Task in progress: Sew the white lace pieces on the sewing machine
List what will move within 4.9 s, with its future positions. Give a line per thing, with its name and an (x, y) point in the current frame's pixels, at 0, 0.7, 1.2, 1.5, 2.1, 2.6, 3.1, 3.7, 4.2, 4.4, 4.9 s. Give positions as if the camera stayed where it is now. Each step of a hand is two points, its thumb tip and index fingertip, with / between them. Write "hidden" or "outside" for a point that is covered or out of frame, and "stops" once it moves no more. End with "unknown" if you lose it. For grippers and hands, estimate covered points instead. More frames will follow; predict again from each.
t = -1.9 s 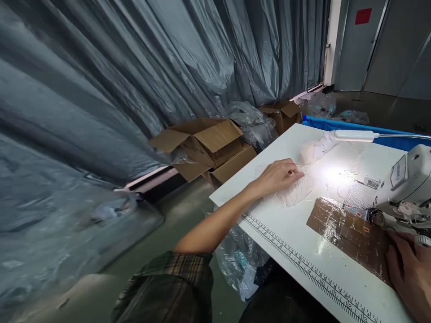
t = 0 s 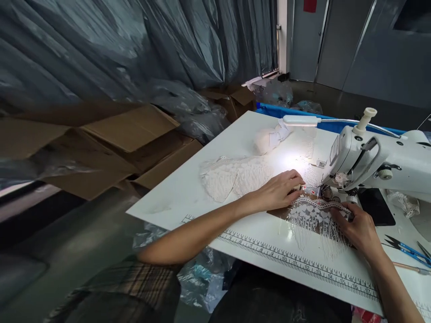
white lace piece: (318, 220) (322, 224) (322, 224) (313, 217) (300, 212) (300, 210) (299, 210) (299, 210) (301, 214) (300, 217) (302, 212)
left hand: (303, 193)/(305, 188) (313, 213)/(315, 211) (311, 208)/(313, 205) (314, 196)/(310, 200) (301, 204)/(301, 188) (299, 200)/(298, 183) (300, 202)/(298, 184) (300, 202)/(298, 184) (309, 206)/(311, 200) (312, 211)/(313, 201) (296, 221)/(297, 216)
right hand: (333, 207)/(337, 211) (333, 209)/(336, 208) (333, 211)/(341, 214) (321, 209)/(330, 213) (319, 213)/(313, 203) (321, 211)/(314, 199) (322, 212)/(313, 200) (321, 221)/(309, 214) stops

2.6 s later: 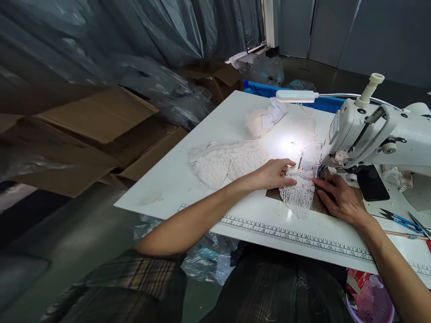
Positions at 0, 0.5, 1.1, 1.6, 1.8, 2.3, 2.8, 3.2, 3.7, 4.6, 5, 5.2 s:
white lace piece: (298, 191) (297, 192) (297, 192) (299, 196) (298, 198) (300, 193) (300, 192) (300, 192) (301, 192) (302, 197) (304, 198) (307, 193)
left hand: (297, 182)/(295, 165) (298, 184)/(294, 167) (298, 184)/(294, 167) (308, 187)/(309, 181) (310, 191)/(311, 182) (295, 202)/(295, 197) (296, 206)/(291, 206) (295, 208)/(292, 209) (295, 209)/(296, 209) (309, 189)/(309, 183) (310, 191)/(311, 179) (313, 187)/(316, 177)
right hand: (319, 191)/(311, 180) (320, 192)/(311, 181) (319, 200)/(307, 195) (319, 200)/(307, 194) (320, 200)/(307, 193) (319, 200)/(308, 195) (318, 200)/(308, 195) (318, 200)/(308, 195) (319, 199)/(308, 195) (319, 199)/(308, 194) (319, 200)/(308, 193) (321, 196)/(311, 189)

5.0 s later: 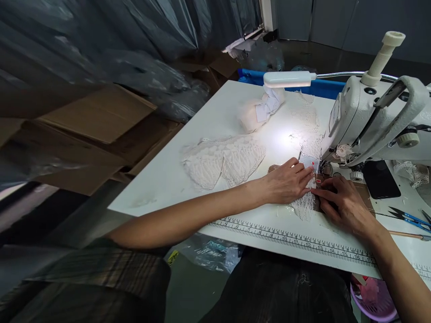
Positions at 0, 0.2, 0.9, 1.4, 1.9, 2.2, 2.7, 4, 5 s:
white lace piece: (304, 196) (307, 191) (308, 190) (308, 190) (310, 190) (311, 186) (312, 177) (309, 179) (313, 174)
left hand: (311, 189)/(313, 175) (314, 184)/(318, 173) (312, 186)/(321, 173) (313, 185)/(320, 171) (314, 186)/(314, 185) (313, 186)/(317, 179) (318, 179)/(318, 168) (314, 172)/(316, 174) (311, 185)/(306, 188)
right hand: (321, 198)/(309, 191) (323, 194)/(312, 186) (323, 192)/(311, 185) (324, 191)/(312, 184) (324, 192)/(313, 184) (324, 190)/(315, 180) (324, 186)/(317, 174) (320, 191)/(311, 179) (332, 187)/(320, 174)

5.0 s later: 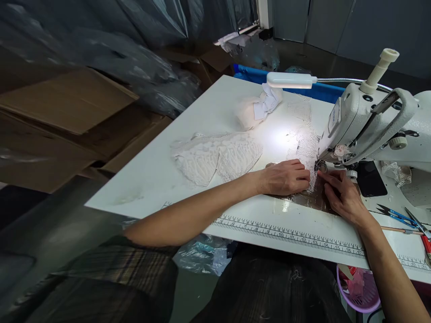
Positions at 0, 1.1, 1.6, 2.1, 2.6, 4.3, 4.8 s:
white lace piece: (309, 172) (309, 167) (307, 162) (307, 159) (307, 153) (308, 149) (308, 149)
white lace piece: hidden hidden hidden hidden hidden (238, 160) (270, 179)
left hand: (307, 183)/(302, 186) (305, 193)/(305, 187) (306, 193)/(309, 184) (306, 192)/(310, 178) (308, 193)/(312, 172) (246, 152)/(233, 151) (267, 174)/(262, 185)

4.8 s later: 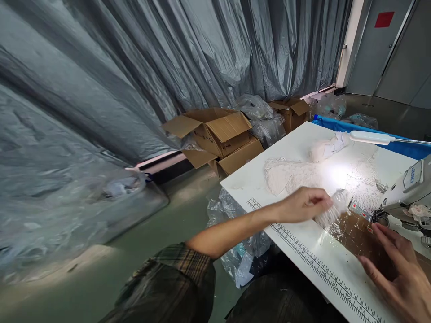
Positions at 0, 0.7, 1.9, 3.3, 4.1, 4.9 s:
white lace piece: (333, 209) (359, 267) (372, 244) (345, 233) stops
left hand: (332, 204)/(324, 212) (361, 233)/(368, 212) (353, 241)/(358, 229) (346, 216)/(344, 208) (347, 217)/(342, 206) (349, 218)/(339, 212)
right hand: (367, 257)/(369, 227) (368, 270)/(363, 262) (398, 243)/(399, 248) (373, 245)/(359, 225) (374, 248)/(360, 226) (371, 254)/(354, 235)

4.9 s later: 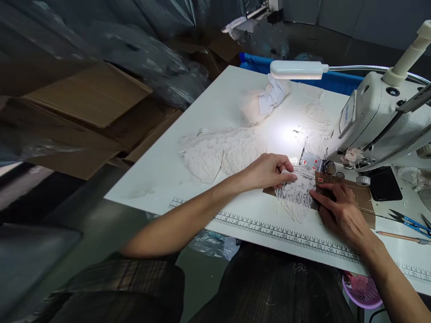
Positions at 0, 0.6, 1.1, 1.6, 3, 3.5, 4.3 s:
white lace piece: (296, 192) (296, 191) (298, 197) (299, 193) (304, 204) stops
left hand: (299, 179)/(291, 175) (293, 174)/(291, 170) (308, 187)/(307, 183) (300, 179)/(298, 173) (315, 189)/(324, 167) (319, 193)/(325, 168) (316, 192)/(325, 170)
right hand: (323, 202)/(307, 191) (323, 202)/(309, 191) (320, 203)/(309, 192) (321, 203)/(309, 191) (320, 188)/(316, 173) (320, 187)/(319, 171) (321, 187)/(321, 170)

